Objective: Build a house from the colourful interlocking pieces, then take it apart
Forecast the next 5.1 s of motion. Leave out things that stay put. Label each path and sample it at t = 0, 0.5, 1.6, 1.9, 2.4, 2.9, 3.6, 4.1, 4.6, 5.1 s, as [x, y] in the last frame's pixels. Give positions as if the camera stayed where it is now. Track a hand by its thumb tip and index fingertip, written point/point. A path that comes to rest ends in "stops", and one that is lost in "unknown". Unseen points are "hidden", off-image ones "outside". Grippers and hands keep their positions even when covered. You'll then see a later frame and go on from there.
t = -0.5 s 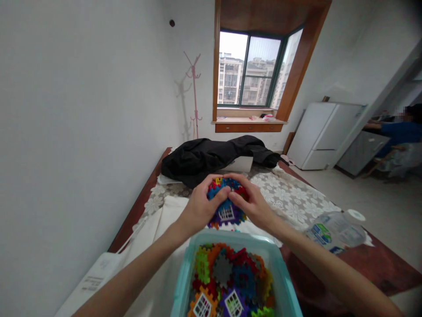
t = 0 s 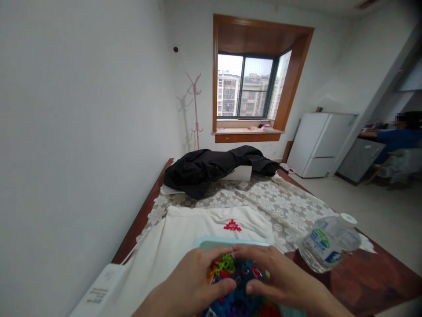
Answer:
handful of colourful interlocking pieces: [236, 286] [226, 305] stops
red triangular piece: [232, 226] [232, 226] [232, 226] [233, 220] [252, 305] stops
red square piece with white window: hidden hidden [232, 242] [232, 242] [232, 242] [232, 242] hidden hidden [234, 235] [220, 229]
left hand: [235, 289]/[239, 251] [209, 262]/[220, 252] [186, 229]/[197, 229] [210, 223]/[213, 223] [204, 239]/[226, 240] [215, 242]/[219, 243] [215, 257]/[222, 247] [215, 249]/[221, 240] [213, 246]/[216, 231] [216, 246]/[217, 227]
right hand: [251, 295]/[235, 257] [266, 245]/[257, 240] [246, 224]/[241, 230] [231, 222]/[232, 220] [247, 217]/[236, 228] [228, 255]/[220, 239] [227, 254]/[218, 244] [227, 253]/[218, 239] [231, 244]/[229, 232] [229, 241]/[223, 223]

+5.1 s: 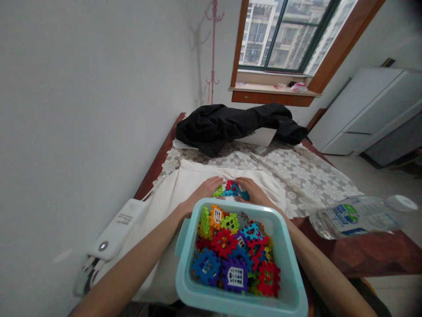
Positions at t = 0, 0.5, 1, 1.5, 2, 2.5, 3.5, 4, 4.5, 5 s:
light blue triangular piece: [228, 193] [228, 193] [225, 193] [222, 180] [225, 183] [226, 182] [221, 178] [225, 183] [222, 188] [221, 187]
light blue triangular piece: [236, 188] [239, 184] [241, 182] [242, 178] [234, 186] [225, 196] stops
lime green square lattice piece: [218, 191] [219, 191] [215, 189] [211, 186] stops
left hand: [225, 199]/[227, 183] [224, 198]/[226, 187] [224, 197]/[225, 188] [217, 184]/[215, 182] [222, 187]/[224, 180] [225, 188]/[221, 183] [218, 183]/[220, 176] [222, 191]/[226, 183] stops
right hand: [237, 197]/[234, 181] [243, 187]/[240, 185] [245, 185]/[245, 177] [244, 177]/[241, 172] [232, 187]/[233, 185] [236, 184]/[232, 182] [238, 180]/[238, 175] [232, 190]/[225, 189] stops

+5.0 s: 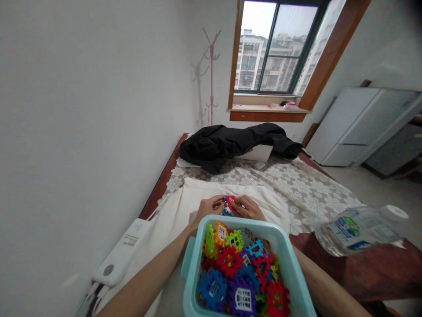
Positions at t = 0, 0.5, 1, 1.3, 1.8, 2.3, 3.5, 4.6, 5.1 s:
red square piece with white window: [230, 203] [233, 205] [234, 199] [232, 196] [214, 183] [218, 186] hidden hidden [227, 199]
light blue triangular piece: [225, 203] [226, 204] [228, 203] [226, 203] [212, 190] [215, 193] hidden [222, 204] [222, 204]
teal square piece: [250, 212] [250, 212] [250, 212] [250, 212] [250, 212] [248, 208] [232, 206] stops
left hand: [225, 205]/[228, 197] [225, 206]/[228, 198] [229, 204]/[230, 196] [228, 203]/[228, 193] [211, 188]/[209, 183] [214, 190]/[213, 186] [228, 201]/[228, 196] [233, 210]/[232, 202] [232, 215]/[231, 196]
right hand: [233, 208]/[226, 204] [234, 211]/[228, 203] [238, 203]/[231, 197] [237, 203]/[237, 189] [228, 219]/[225, 210] [236, 210]/[241, 204] [236, 205]/[236, 201] [236, 207]/[236, 203] [234, 209]/[236, 204]

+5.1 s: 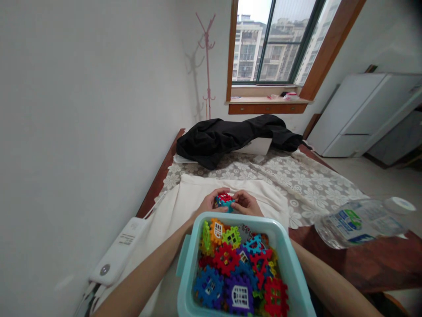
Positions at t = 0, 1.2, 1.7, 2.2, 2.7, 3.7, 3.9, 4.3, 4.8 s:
red square piece with white window: [224, 195] [226, 199] [226, 199] [218, 191] [211, 184] [227, 196] hidden hidden hidden
light blue triangular piece: [218, 200] [218, 203] [213, 196] [208, 190] [204, 185] hidden hidden hidden hidden
teal square piece: [229, 206] [228, 207] [229, 208] [217, 198] [206, 190] [224, 205] stops

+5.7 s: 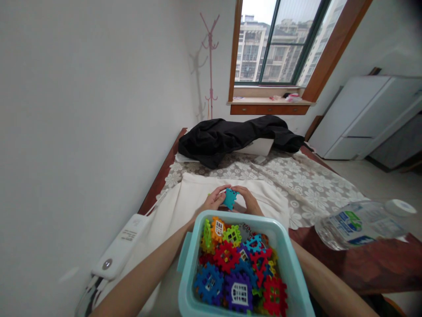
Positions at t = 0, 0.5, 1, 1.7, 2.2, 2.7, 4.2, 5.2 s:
teal square piece: [229, 198] [232, 198] [234, 192] [236, 193] [237, 193] hidden hidden hidden
lime green square lattice piece: [214, 199] [214, 199] [214, 199] [214, 199] [214, 198] [214, 199] [231, 252] [231, 252]
left hand: [227, 195]/[230, 186] [231, 212]/[228, 191] [230, 208]/[226, 186] [227, 205]/[225, 188] [227, 204]/[223, 188] [219, 203]/[217, 193] [223, 219]/[233, 219] [229, 206]/[224, 190]
right hand: [231, 210]/[233, 190] [236, 208]/[237, 191] [236, 203]/[238, 188] [236, 202]/[234, 191] [236, 202]/[234, 190] [244, 192]/[243, 184] [240, 194]/[240, 184] [234, 205]/[234, 198]

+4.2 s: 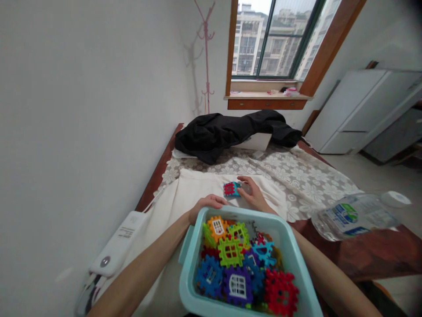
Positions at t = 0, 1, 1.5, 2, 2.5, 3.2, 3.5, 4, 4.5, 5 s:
red square piece with white window: [229, 188] [225, 195] [225, 195] [222, 193] [221, 193] [222, 192] [222, 191] [217, 188] [219, 190] [222, 192]
teal square piece: hidden hidden [234, 197] [231, 196] [230, 193] [231, 194] [231, 193] [226, 185] [230, 191] [231, 191]
left hand: [222, 215]/[232, 216] [227, 203]/[222, 187] [226, 202]/[223, 189] [223, 199]/[223, 189] [223, 197]/[222, 187] [225, 198]/[225, 190] [225, 198]/[225, 190] [221, 192]/[217, 183] [224, 197]/[220, 183] [221, 192]/[217, 188]
right hand: [238, 190]/[238, 181] [233, 201]/[233, 194] [250, 176]/[242, 172] [254, 173]/[251, 172] [264, 173]/[258, 168] [257, 171]/[254, 170] [273, 169]/[269, 164] [243, 180]/[238, 176] [232, 191]/[230, 192] [233, 190]/[235, 195]

